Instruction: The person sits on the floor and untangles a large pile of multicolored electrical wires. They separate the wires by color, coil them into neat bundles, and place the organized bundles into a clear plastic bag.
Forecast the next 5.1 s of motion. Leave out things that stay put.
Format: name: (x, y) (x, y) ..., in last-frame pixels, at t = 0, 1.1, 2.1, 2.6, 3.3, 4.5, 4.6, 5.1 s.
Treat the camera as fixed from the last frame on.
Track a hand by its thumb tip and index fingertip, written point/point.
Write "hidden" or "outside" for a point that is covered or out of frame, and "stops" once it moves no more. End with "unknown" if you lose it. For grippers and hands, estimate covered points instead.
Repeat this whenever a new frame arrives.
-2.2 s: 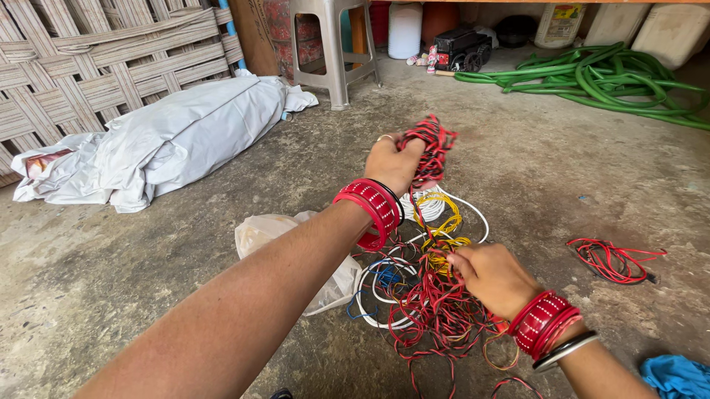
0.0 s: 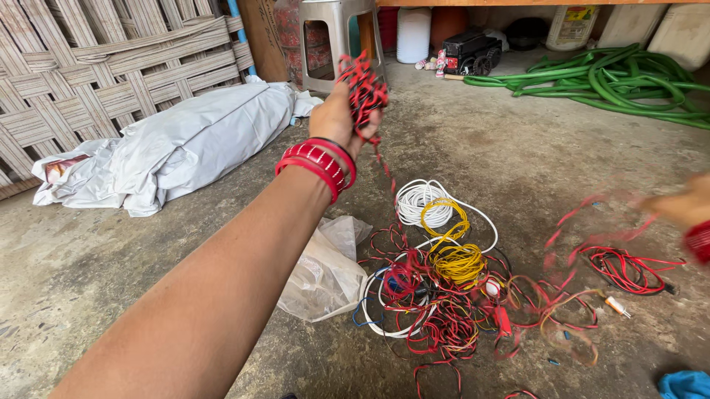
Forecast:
red and black twisted wire bundle: (364, 93) (322, 37) (441, 157) (469, 166) (447, 167) (423, 146) (416, 142) (384, 135)
loose tangle of thin red wire: hidden (544, 214) (507, 251) (496, 271) (486, 269) (501, 261) (500, 261) (501, 277)
left hand: (346, 81)/(366, 83) (301, 32)/(322, 36) (436, 129)/(446, 153) (460, 143)/(470, 161) (435, 149)/(449, 161) (405, 131)/(417, 141) (400, 129)/(412, 139) (366, 121)/(379, 134)

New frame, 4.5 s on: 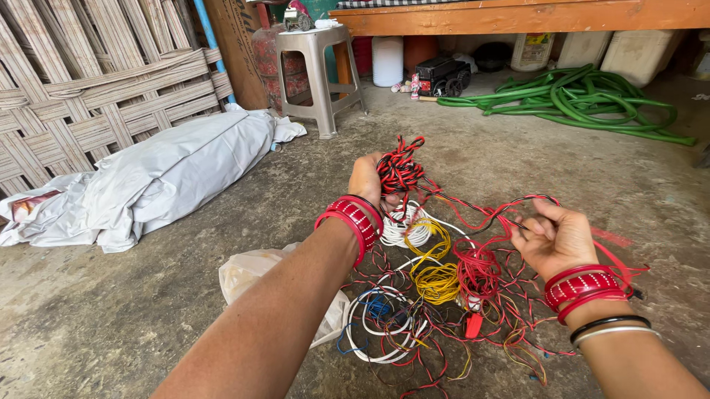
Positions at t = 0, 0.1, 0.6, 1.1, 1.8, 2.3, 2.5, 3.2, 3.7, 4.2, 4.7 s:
red and black twisted wire bundle: (399, 171) (392, 167) (361, 162) (459, 132) (396, 110) (405, 129) (445, 187) (479, 202) (469, 193) (472, 180) (466, 190)
loose tangle of thin red wire: (481, 279) (481, 279) (486, 293) (478, 302) (504, 295) (526, 311) stops
left hand: (381, 157)/(393, 167) (376, 155)/(387, 165) (342, 149)/(356, 161) (432, 112)/(446, 129) (369, 97)/(389, 106) (382, 119)/(399, 130) (436, 160)/(440, 178) (469, 211)/(464, 166) (473, 211)/(474, 191) (479, 192)/(479, 173) (482, 188)/(459, 164)
right hand: (541, 199)/(548, 207) (557, 202)/(553, 213) (608, 281)/(586, 277) (519, 238)/(523, 243) (530, 206)/(527, 192) (574, 196)/(573, 185) (545, 234)/(537, 216) (485, 201)/(470, 201) (474, 195)/(469, 179) (493, 167)/(472, 164) (472, 197)/(465, 183)

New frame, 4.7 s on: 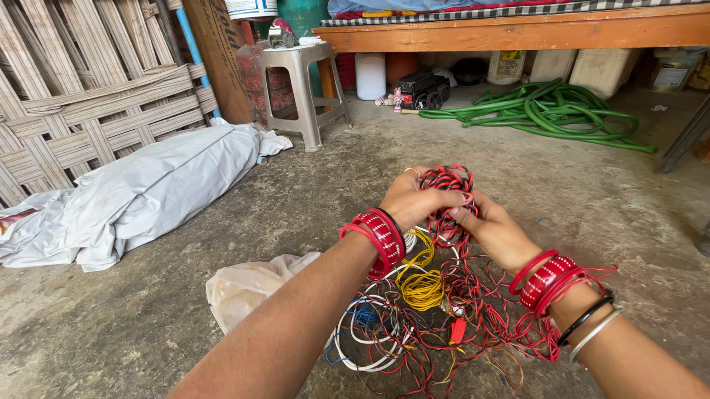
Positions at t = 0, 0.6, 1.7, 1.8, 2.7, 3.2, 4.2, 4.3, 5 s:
red and black twisted wire bundle: (448, 202) (457, 233) (460, 218) (466, 237) (458, 184) (453, 162) (421, 183) (418, 178) (381, 165)
left hand: (462, 199)/(441, 177) (463, 247)/(450, 230) (465, 226)/(459, 202) (470, 251)/(460, 214) (459, 186)/(442, 172) (450, 172)/(432, 158) (433, 208)/(412, 158) (431, 201)/(405, 165) (378, 167)/(376, 151)
right hand: (454, 208)/(447, 195) (464, 238)/(451, 205) (465, 224)/(457, 205) (470, 244)/(455, 219) (478, 167)/(469, 173) (462, 166)/(436, 169) (436, 191)/(426, 165) (434, 187)/(424, 159) (394, 176)/(389, 150)

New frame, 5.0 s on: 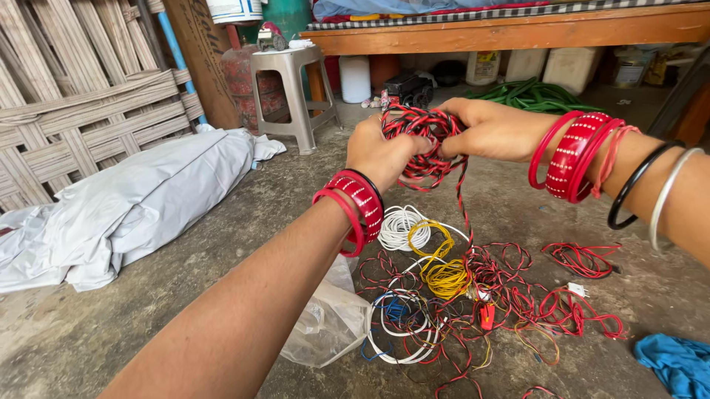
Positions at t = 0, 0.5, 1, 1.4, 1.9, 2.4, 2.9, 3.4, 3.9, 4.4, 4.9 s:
red and black twisted wire bundle: (423, 142) (415, 154) (436, 193) (434, 190) (456, 146) (376, 125) (401, 145) (425, 157) (414, 181) (429, 171) (426, 164)
left hand: (424, 143)/(416, 129) (417, 151)/(397, 149) (450, 199)/(416, 179) (449, 181)/(436, 172) (467, 136)/(458, 120) (370, 110)/(355, 112) (396, 138)/(383, 124) (426, 153)/(412, 132) (427, 182)/(395, 159) (451, 203)/(416, 148) (436, 179)/(410, 149)
right hand: (437, 152)/(426, 128) (429, 155)/(415, 167) (440, 189)/(438, 183) (436, 189)/(428, 183) (469, 139)/(443, 140) (415, 216)/(407, 212) (423, 180)/(412, 180) (436, 154)/(417, 164) (422, 184)/(414, 180) (426, 179)/(426, 167) (434, 155)/(422, 153)

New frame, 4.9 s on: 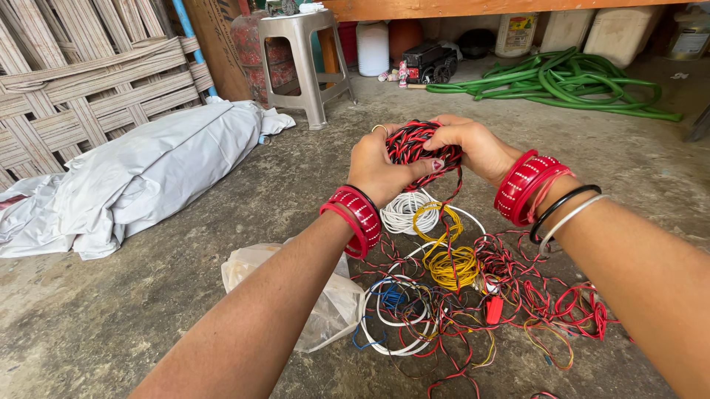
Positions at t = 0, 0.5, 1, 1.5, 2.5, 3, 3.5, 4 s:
red and black twisted wire bundle: (423, 150) (397, 125) (411, 164) (401, 163) (344, 125) (419, 135) (421, 172) (433, 199)
left hand: (433, 167)/(406, 132) (408, 125)/(383, 118) (428, 161)/(393, 124) (408, 161)/(403, 132) (343, 122)/(318, 116) (413, 133)/(394, 113) (435, 165)/(391, 133) (436, 196)/(433, 180)
right hand: (432, 139)/(419, 137) (417, 132)/(398, 133) (422, 161)/(410, 141) (410, 141)/(415, 136) (409, 220)/(404, 203) (424, 130)/(407, 132) (420, 172)/(405, 162) (433, 194)/(421, 179)

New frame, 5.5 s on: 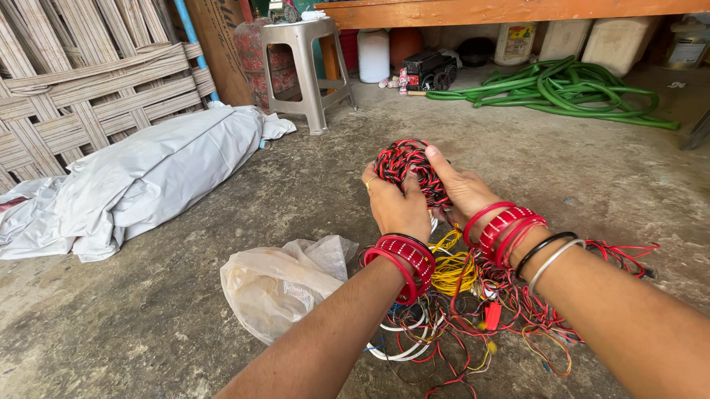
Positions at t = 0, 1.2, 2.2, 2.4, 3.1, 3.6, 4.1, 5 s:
red and black twisted wire bundle: (412, 172) (424, 205) (392, 168) (407, 187) (408, 186) (387, 177) (377, 190) (282, 264)
left hand: (410, 173)/(373, 162) (447, 200)/(433, 172) (396, 149)/(377, 147) (404, 171)/(377, 156) (403, 170)/(395, 165) (374, 172)/(359, 163) (377, 220)/(350, 185) (256, 261)/(260, 215)
right hand: (434, 150)/(417, 174) (411, 177)/(422, 167) (411, 160)/(398, 169) (411, 176)/(405, 179) (422, 177)/(408, 168) (377, 149)/(369, 166) (355, 181)/(357, 187) (272, 265)/(273, 270)

